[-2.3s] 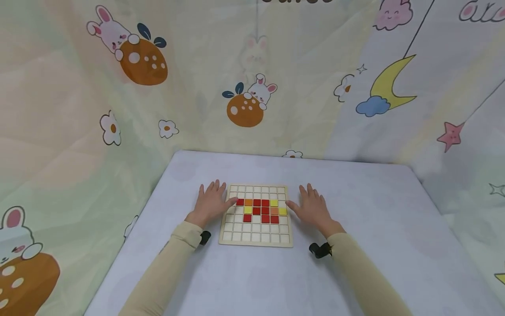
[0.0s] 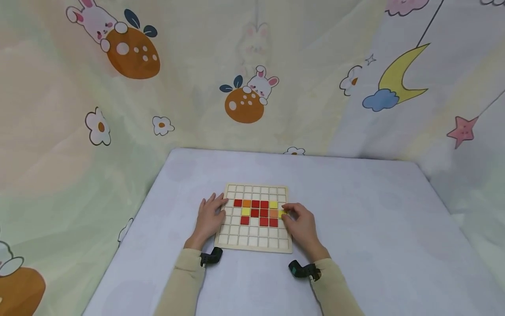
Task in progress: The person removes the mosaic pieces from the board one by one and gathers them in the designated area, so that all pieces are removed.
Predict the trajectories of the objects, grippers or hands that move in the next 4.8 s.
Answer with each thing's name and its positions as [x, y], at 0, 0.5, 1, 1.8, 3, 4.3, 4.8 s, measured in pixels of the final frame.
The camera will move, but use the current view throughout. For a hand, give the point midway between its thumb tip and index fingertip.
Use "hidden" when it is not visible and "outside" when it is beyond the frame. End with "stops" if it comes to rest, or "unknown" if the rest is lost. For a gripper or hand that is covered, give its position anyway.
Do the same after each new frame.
yellow square tile: [282, 214] [283, 213] [282, 214] [289, 206] [300, 201] stops
right hand: [285, 212] [284, 214] [283, 215] [291, 207] [303, 201] stops

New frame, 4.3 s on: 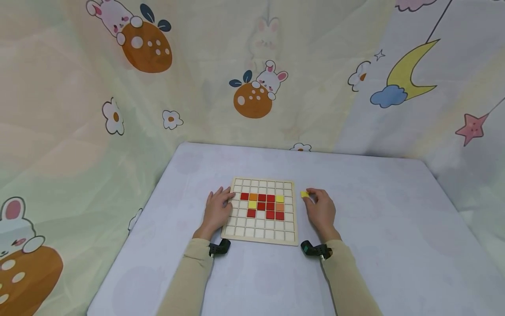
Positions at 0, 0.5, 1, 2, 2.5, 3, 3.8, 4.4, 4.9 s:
red square tile: [279, 216] [279, 216] [279, 216] [279, 215] [279, 215] [279, 215] [279, 215] [287, 209] [291, 206]
right hand: [309, 194] [309, 196] [297, 206] [281, 216] [281, 216] [280, 217] [280, 215] [287, 210] [291, 207]

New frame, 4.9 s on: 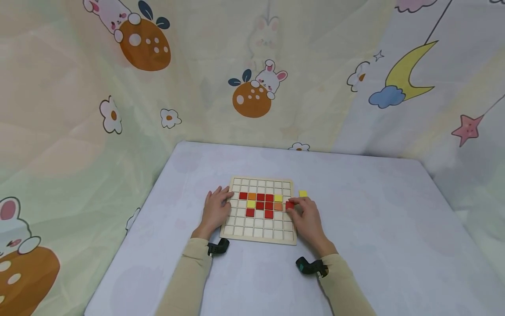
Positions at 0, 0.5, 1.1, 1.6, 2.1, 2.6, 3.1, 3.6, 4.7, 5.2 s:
red square tile: [290, 205] [298, 198] [308, 193] [312, 193] [315, 193] stops
right hand: [290, 207] [300, 199] [309, 193] [314, 193] [318, 192] [320, 194] [319, 194] [319, 194] [289, 203] [281, 206]

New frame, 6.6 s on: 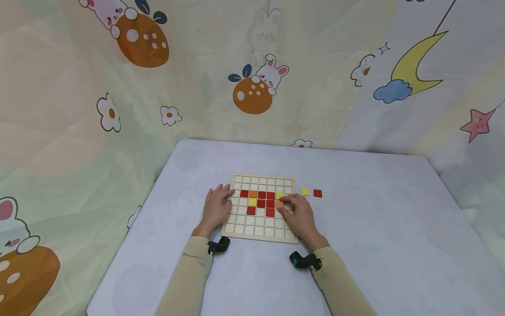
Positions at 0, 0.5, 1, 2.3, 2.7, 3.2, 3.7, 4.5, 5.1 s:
orange square tile: [279, 204] [282, 202] [294, 196] [329, 192] stops
right hand: [281, 205] [283, 202] [296, 196] [333, 193] stops

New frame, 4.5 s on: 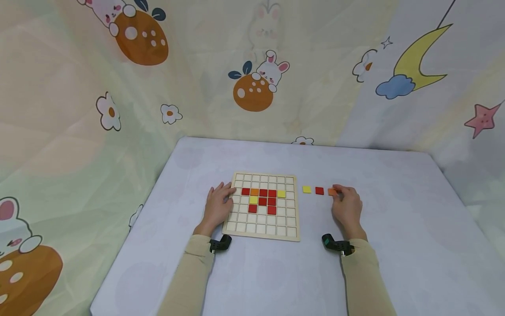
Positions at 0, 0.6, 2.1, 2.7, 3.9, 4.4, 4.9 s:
yellow square tile: [281, 194] [281, 194] [281, 194] [281, 194] [283, 194] [294, 192] [312, 191]
right hand: [339, 192] [336, 190] [288, 198] [284, 195] [285, 194] [297, 192] [315, 193]

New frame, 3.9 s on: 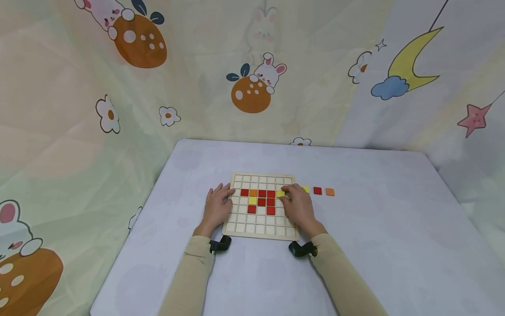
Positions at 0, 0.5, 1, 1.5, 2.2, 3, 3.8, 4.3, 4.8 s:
yellow square tile: [281, 194] [292, 192] [310, 191] [325, 191] [338, 192] stops
right hand: [283, 194] [295, 193] [313, 192] [330, 190] [343, 192] [348, 193] [348, 193] [352, 193] [325, 192]

